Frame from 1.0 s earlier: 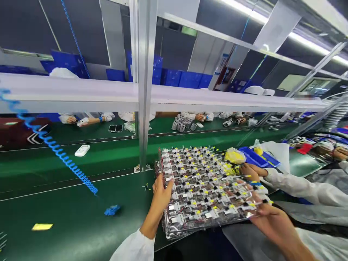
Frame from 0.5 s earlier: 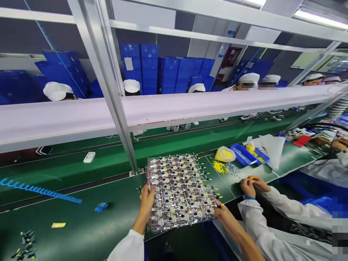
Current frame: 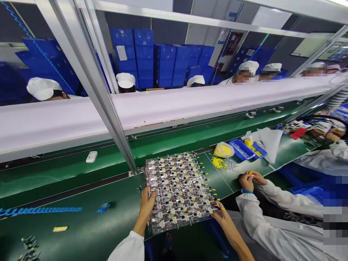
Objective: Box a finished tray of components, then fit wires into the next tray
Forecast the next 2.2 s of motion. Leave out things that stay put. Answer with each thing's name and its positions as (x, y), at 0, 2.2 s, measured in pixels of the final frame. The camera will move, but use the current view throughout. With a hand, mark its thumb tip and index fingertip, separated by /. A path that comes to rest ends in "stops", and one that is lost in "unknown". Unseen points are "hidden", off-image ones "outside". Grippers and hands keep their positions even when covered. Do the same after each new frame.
left hand: (153, 191)/(152, 188) (151, 187)/(145, 179)
right hand: (211, 211)/(212, 201) (207, 197)/(203, 190)

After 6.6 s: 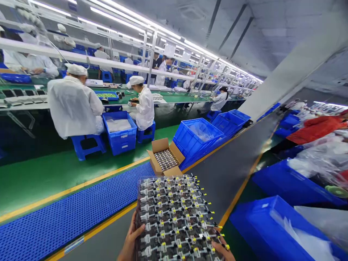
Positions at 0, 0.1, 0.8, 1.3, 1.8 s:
clear tray of components with yellow-tipped wires: (175, 220) (180, 194) (176, 158) (170, 154) (171, 157)
left hand: (144, 221)/(137, 206) (155, 193)/(147, 185) (166, 161)/(161, 158) (161, 156)/(157, 154) (163, 159)/(159, 157)
right hand: (214, 236)/(208, 222) (208, 202)/(203, 195) (189, 159)/(189, 159) (180, 156)/(179, 156) (180, 158)/(179, 158)

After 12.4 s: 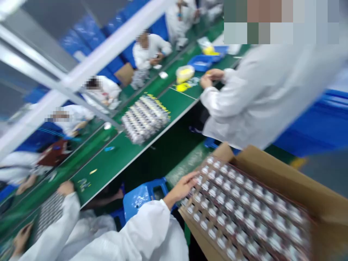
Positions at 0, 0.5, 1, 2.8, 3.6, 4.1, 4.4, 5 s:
clear tray of unwired white components: (245, 217) (155, 193) (115, 205) (113, 167) (113, 167) (113, 167) (115, 168) (120, 169)
left hand: (198, 179)/(201, 173) (120, 203)/(128, 193) (80, 213)/(86, 208) (96, 195)/(102, 193) (120, 190)/(126, 189) (100, 188)/(102, 185) (103, 193)/(108, 188) (100, 167)/(102, 167)

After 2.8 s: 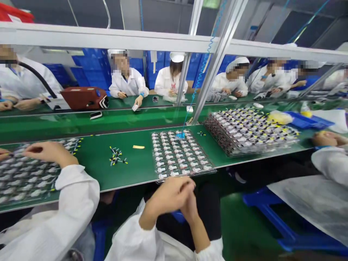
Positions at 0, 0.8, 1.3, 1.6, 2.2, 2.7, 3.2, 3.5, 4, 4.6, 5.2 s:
clear tray of unwired white components: (178, 153) (178, 153) (178, 153) (185, 158) (186, 165) (178, 163) (176, 157) (179, 158) (181, 162) (174, 155) (173, 156)
left hand: (192, 186)/(197, 189) (205, 200)/(209, 205) (159, 173)/(152, 169) (171, 186)/(167, 181) (158, 143)/(155, 145) (149, 163)/(146, 162) (163, 172)/(160, 172) (151, 142)/(151, 140) (153, 147)/(150, 145) (152, 165)/(147, 163) (153, 168)/(148, 164)

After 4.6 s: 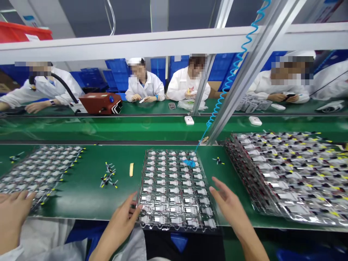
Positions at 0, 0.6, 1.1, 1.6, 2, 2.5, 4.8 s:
blue anti-static strap with coiled cord: (190, 163) (190, 163) (190, 163) (183, 176) (192, 194) (198, 193) hidden
left hand: (139, 203)/(138, 192) (140, 207)/(138, 195) (148, 206)/(148, 195) (182, 180)/(183, 174) (195, 202)/(194, 201) (191, 206)/(195, 214) (120, 177)/(121, 174)

